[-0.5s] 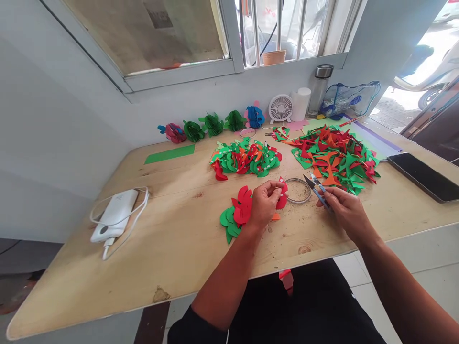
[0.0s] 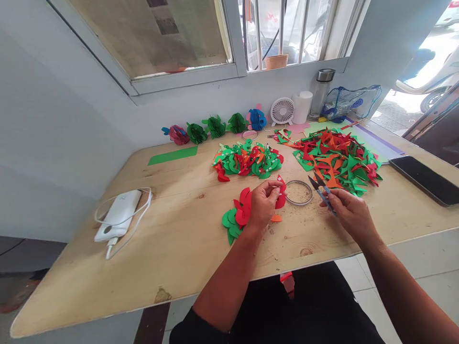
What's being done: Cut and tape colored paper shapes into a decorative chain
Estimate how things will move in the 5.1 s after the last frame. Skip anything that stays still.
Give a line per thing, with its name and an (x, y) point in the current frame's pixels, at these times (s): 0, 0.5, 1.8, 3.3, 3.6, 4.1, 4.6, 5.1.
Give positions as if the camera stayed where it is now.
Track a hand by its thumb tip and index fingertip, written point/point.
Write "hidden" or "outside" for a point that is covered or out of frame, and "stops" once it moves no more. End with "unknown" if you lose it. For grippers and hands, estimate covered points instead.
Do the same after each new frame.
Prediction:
thin roll of white tape: (298, 193) (298, 193) (298, 193) (292, 191) (290, 190) (287, 185) (295, 182) (293, 183)
small thread snips: (322, 193) (329, 201) hidden (297, 187) (302, 192) (310, 189) (323, 188) (317, 187)
chain of taped red paper shapes: (281, 192) (279, 190) (286, 175) (280, 172) stops
left hand: (281, 189)/(283, 187) (280, 186)/(275, 182) (287, 188)/(285, 191) (283, 196)/(292, 188) (283, 194)/(289, 187) (279, 190)/(281, 181) (281, 188)/(280, 179) (286, 192)/(289, 181)
right hand: (327, 196)/(321, 199) (331, 204)/(331, 203) (291, 184)/(290, 191) (291, 199)/(293, 201) (305, 191)/(307, 191) (312, 190)/(308, 191) (315, 177)/(312, 172) (309, 182)/(307, 173)

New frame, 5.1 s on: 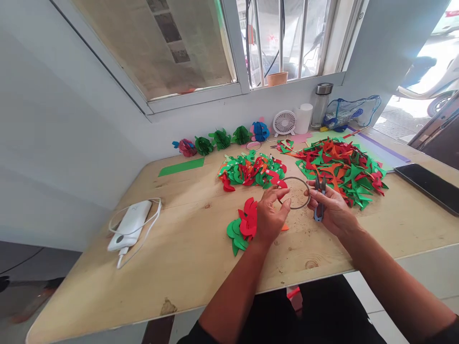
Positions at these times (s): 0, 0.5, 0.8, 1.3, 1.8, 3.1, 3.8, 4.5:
thin roll of white tape: (295, 193) (295, 194) (294, 193) (294, 193) (292, 193) (279, 187) (276, 186) (287, 189)
small thread snips: (319, 197) (320, 199) (319, 199) (320, 197) (326, 195) (337, 198) (318, 195) (315, 194)
chain of taped red paper shapes: (280, 181) (289, 180) (292, 183) (295, 187) (293, 187) (282, 185) stops
left hand: (289, 201)/(291, 191) (305, 209)/(302, 196) (302, 209)/(304, 201) (300, 208)/(304, 208) (298, 208)/(302, 206) (288, 201)/(290, 198) (284, 201)/(287, 198) (290, 204)/(292, 203)
right hand: (311, 191)/(309, 183) (311, 192)/(310, 184) (310, 194)/(310, 185) (308, 194)/(309, 186) (313, 191)/(317, 192) (322, 190)/(317, 192) (307, 193)/(301, 196) (315, 190)/(304, 202)

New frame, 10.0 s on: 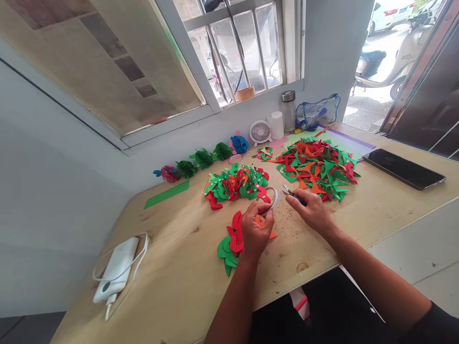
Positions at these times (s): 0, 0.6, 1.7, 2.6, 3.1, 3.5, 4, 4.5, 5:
right hand: (286, 197)/(296, 208) (285, 200)/(288, 209) (286, 199)/(287, 209) (284, 202)/(286, 212) (282, 202)/(294, 211) (283, 202)/(296, 211) stops

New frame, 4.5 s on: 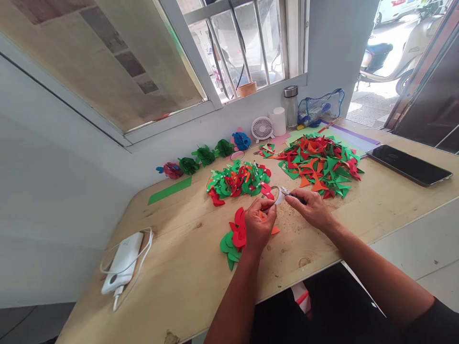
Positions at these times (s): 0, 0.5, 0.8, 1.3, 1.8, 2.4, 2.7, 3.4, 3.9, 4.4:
right hand: (285, 198)/(298, 208) (285, 197)/(300, 207) (286, 196)/(297, 205) (286, 198)/(294, 207) (289, 195)/(289, 206) stops

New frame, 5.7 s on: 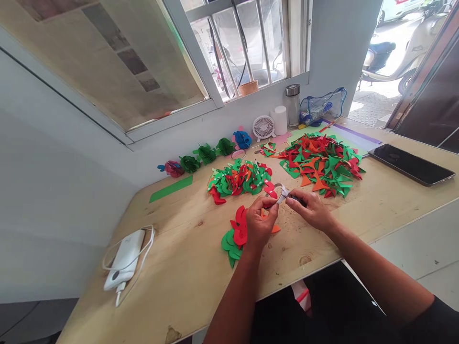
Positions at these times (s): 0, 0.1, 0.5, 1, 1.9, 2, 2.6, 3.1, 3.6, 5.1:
thin roll of white tape: (277, 195) (277, 195) (277, 195) (277, 195) (276, 195) (276, 195) (275, 195) (269, 193) (268, 193) (272, 204)

